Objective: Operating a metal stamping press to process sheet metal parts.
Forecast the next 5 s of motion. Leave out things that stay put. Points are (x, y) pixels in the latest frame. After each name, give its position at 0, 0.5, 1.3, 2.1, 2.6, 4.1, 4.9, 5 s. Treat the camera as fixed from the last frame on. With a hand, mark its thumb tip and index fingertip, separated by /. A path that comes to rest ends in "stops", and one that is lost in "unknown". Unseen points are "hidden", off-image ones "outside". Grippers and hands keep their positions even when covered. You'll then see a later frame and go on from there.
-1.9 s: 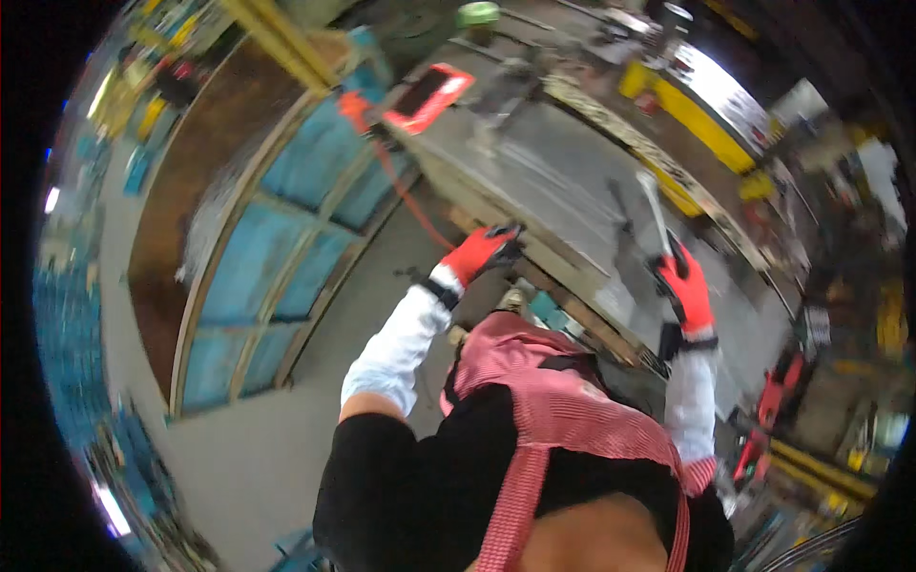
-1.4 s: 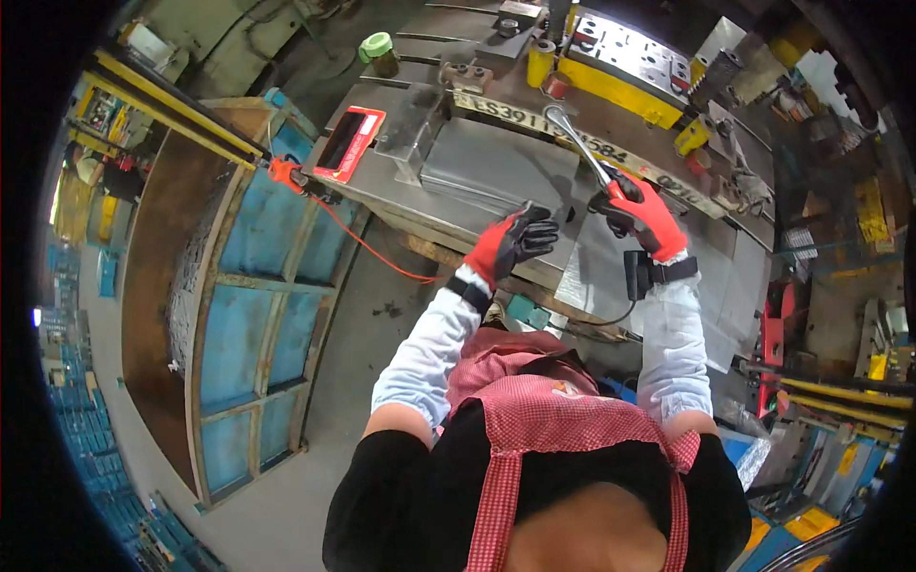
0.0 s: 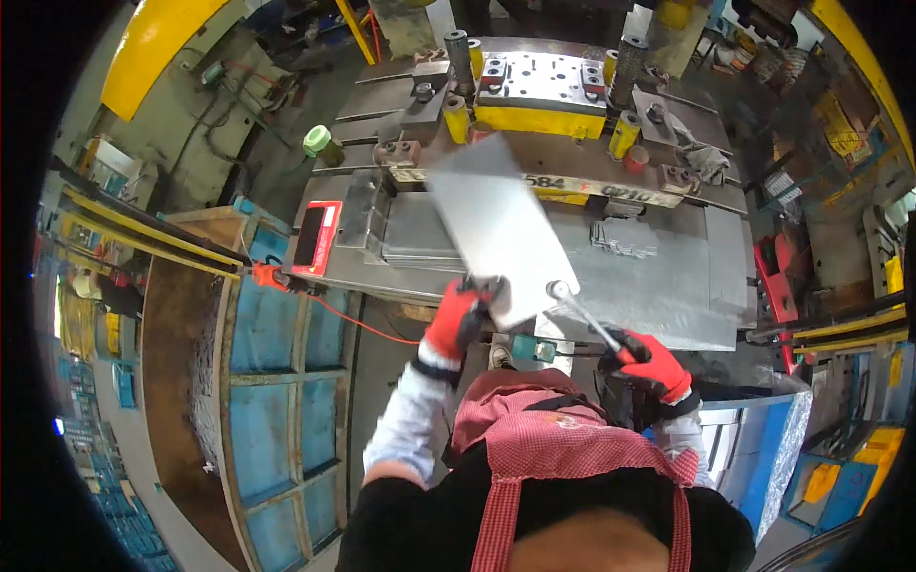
metal pickup wand: (595, 325) (589, 192) (584, 197) (601, 189) (687, 298) (680, 294) (688, 290) (693, 283)
rectangular metal sheet: (501, 229) (541, 109) (541, 112) (538, 104) (535, 105) (537, 99) (541, 105) (543, 106)
left hand: (493, 286)/(500, 275) (499, 131)/(512, 133) (536, 262)/(539, 233) (522, 146)/(537, 142) (516, 139)/(535, 140) (520, 138)/(530, 137) (524, 138)/(535, 135) (526, 138)/(538, 136)
right hand: (619, 373)/(608, 329) (605, 236)/(603, 234) (597, 241)/(598, 240) (622, 231)/(617, 229) (686, 318)/(680, 304) (670, 313)/(670, 311) (676, 309)/(673, 306) (679, 307)/(676, 301)

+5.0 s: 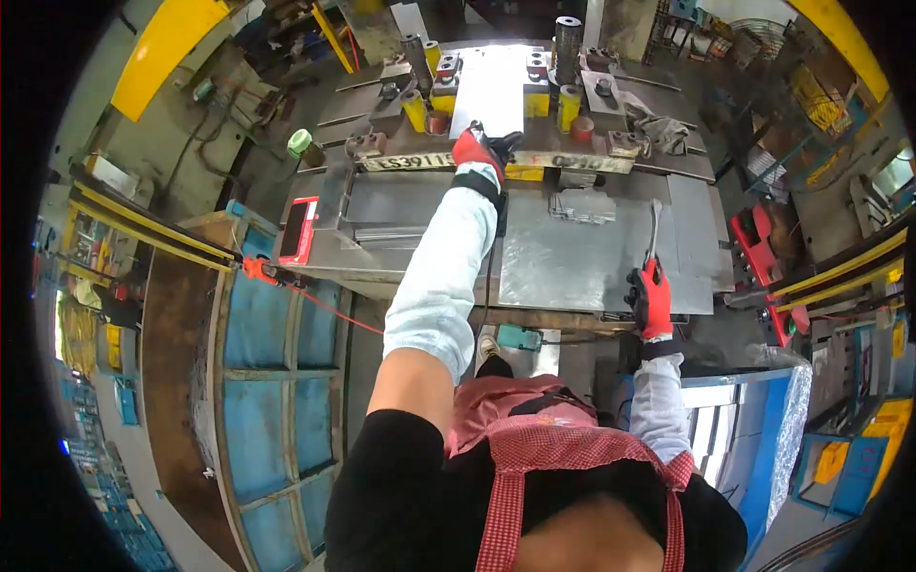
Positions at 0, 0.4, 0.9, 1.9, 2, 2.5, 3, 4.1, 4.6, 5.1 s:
metal pickup wand: (653, 243) (519, 73) (617, 213) (643, 264) (641, 263) (642, 263) (641, 263) (586, 138) (554, 84) (628, 230)
small stamped metal part: hidden (491, 52) (586, 166) (580, 204) (580, 204) (580, 204) (580, 204) (580, 204) hidden hidden
small stamped metal part: hidden hidden hidden hidden hidden hidden hidden hidden (530, 49) (582, 204)
left hand: (473, 120)/(487, 118) (480, 124)/(500, 129) (469, 130)/(491, 133) (474, 254)/(463, 235) (470, 274)/(463, 252) (468, 279)/(467, 256) (469, 279)/(467, 253) (463, 252)/(463, 245) (478, 115)/(501, 112) (467, 113)/(470, 114)
right hand: (640, 267)/(639, 263) (527, 97)/(524, 95) (623, 249)/(623, 230) (632, 291)/(632, 289) (631, 293)/(631, 290) (633, 290)/(633, 289) (633, 289)/(634, 286) (589, 194)/(595, 163) (553, 135)/(557, 117) (624, 267)/(628, 255)

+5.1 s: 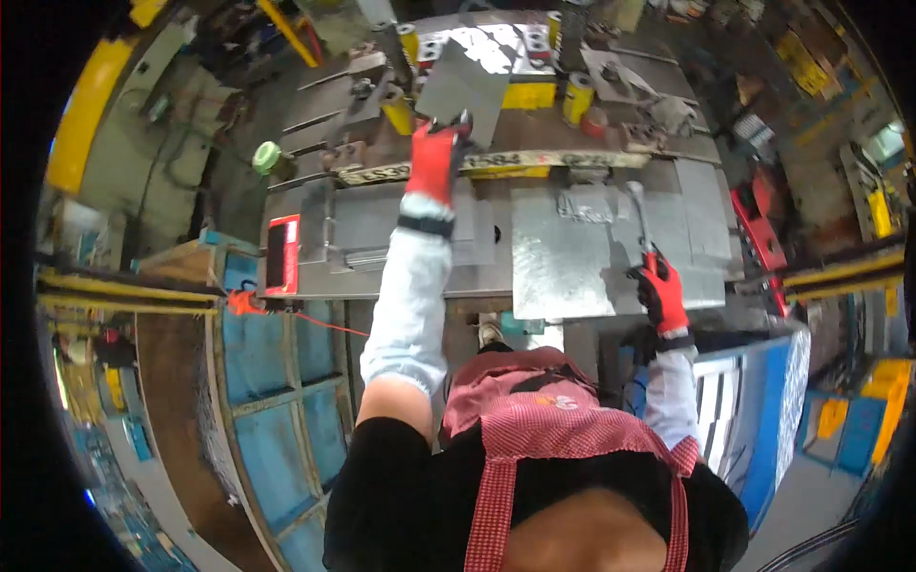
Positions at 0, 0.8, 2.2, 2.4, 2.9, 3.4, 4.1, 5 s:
metal pickup wand: (643, 229) (537, 110) (644, 273) (643, 271) (642, 271) (641, 270) (541, 99) (632, 231)
rectangular metal sheet: (464, 92) (498, 118) (476, 81) (476, 80) (472, 81) (472, 95) (476, 86) (450, 238)
left hand: (459, 115)/(462, 114) (387, 137)/(427, 136) (451, 125)/(465, 120) (449, 125)/(464, 119) (446, 128)/(462, 124) (436, 123)/(468, 118) (455, 129)/(483, 131) (419, 324)/(416, 301)
right hand: (641, 270)/(642, 255) (565, 155)/(553, 143) (640, 302)/(639, 289) (639, 303)/(639, 294) (638, 305)/(636, 300) (637, 299)/(637, 290) (564, 143)/(557, 129) (640, 266)/(632, 261)

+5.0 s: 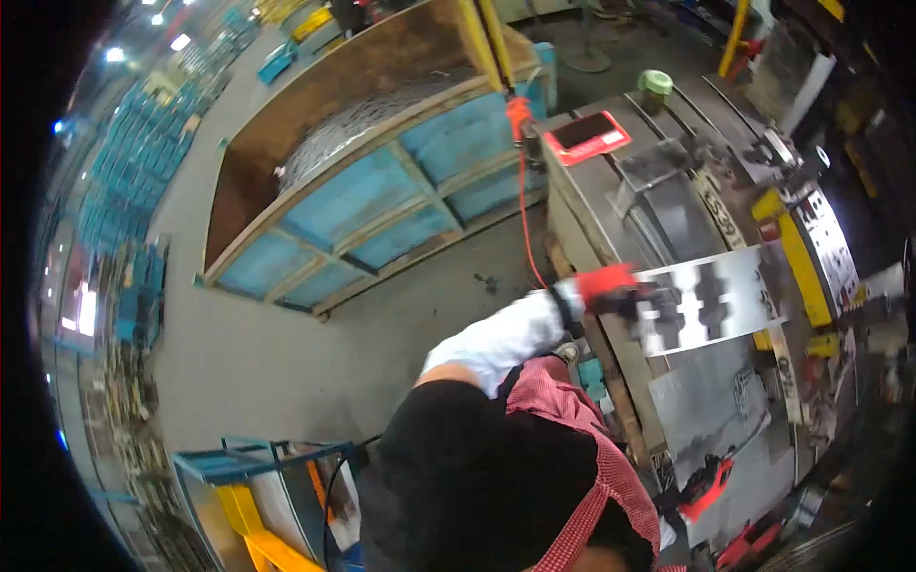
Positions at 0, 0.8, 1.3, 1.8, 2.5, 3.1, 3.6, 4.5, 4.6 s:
metal pickup wand: (744, 440) (739, 311) (752, 308) (772, 396) (798, 350) (722, 471) stops
rectangular metal sheet: (684, 229) (684, 229) (698, 237) (809, 288) (824, 268) (815, 265) stops
left hand: (630, 306)/(645, 294) (625, 305)/(635, 313) (686, 243)/(701, 263) (794, 260)/(800, 274) (788, 270)/(796, 290) (787, 264)/(791, 275) (787, 264)/(791, 275) (778, 252)/(786, 265) (783, 261)/(786, 268)
right hand: (720, 463)/(719, 454) (732, 349)/(735, 341) (743, 354)/(752, 335) (739, 438)/(756, 412) (777, 396)/(779, 378) (696, 482)/(706, 474) stops

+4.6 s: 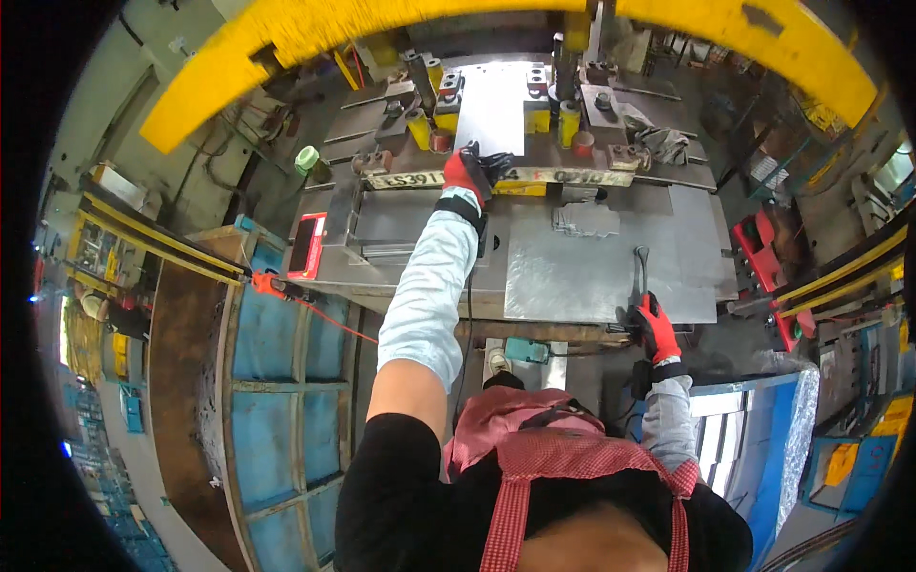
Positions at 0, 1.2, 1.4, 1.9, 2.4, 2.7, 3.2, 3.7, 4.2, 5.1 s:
metal pickup wand: (643, 280) (619, 245) (620, 243) (652, 275) (649, 273) (648, 273) (646, 273) (646, 272) (654, 230) (622, 238)
left hand: (475, 140)/(488, 138) (475, 146)/(500, 152) (482, 124)/(502, 124) (469, 220)/(474, 222) (469, 299)/(464, 278) (469, 296)/(464, 276) (469, 295)/(463, 275) (469, 297)/(462, 277) (473, 299)/(464, 279) (494, 116)/(511, 117)
right hand: (640, 307)/(639, 299) (623, 285)/(629, 265) (623, 274)/(623, 274) (646, 302)/(646, 297) (641, 300)/(641, 293) (642, 299)/(642, 297) (641, 300)/(641, 299) (641, 299)/(641, 297) (642, 270)/(647, 252) (626, 275)/(626, 263)

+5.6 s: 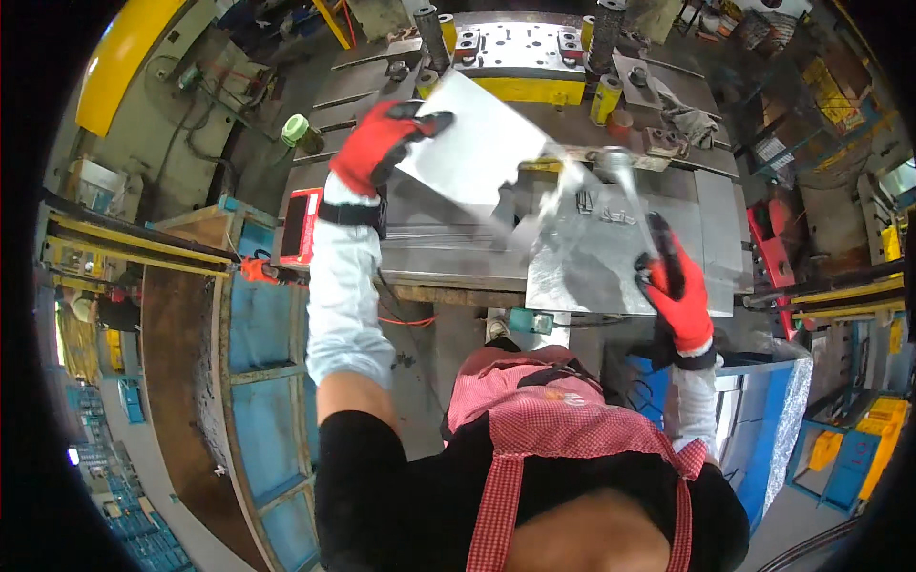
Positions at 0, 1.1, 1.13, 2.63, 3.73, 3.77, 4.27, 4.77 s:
metal pickup wand: (637, 209) (585, 80) (597, 91) (667, 282) (588, 107) (571, 83) (652, 159) (648, 243)
rectangular metal sheet: (487, 160) (521, 75) (522, 77) (527, 74) (518, 77) (516, 76) (507, 92) (296, 338)
small stamped metal part: hidden hidden hidden hidden hidden hidden (615, 113) (613, 209)
left hand: (418, 142)/(431, 126) (502, 119)/(538, 121) (499, 120)/(535, 122) (495, 115)/(527, 117) (492, 120)/(524, 122) (491, 121)/(523, 122) (468, 146)/(492, 140) (303, 397)/(305, 375)
right hand: (647, 288)/(662, 231) (594, 130)/(589, 113) (602, 145)/(600, 123) (662, 310)/(661, 311) (604, 157)/(600, 138) (587, 129)/(583, 117) (658, 212)/(657, 180) (647, 266)/(647, 264)

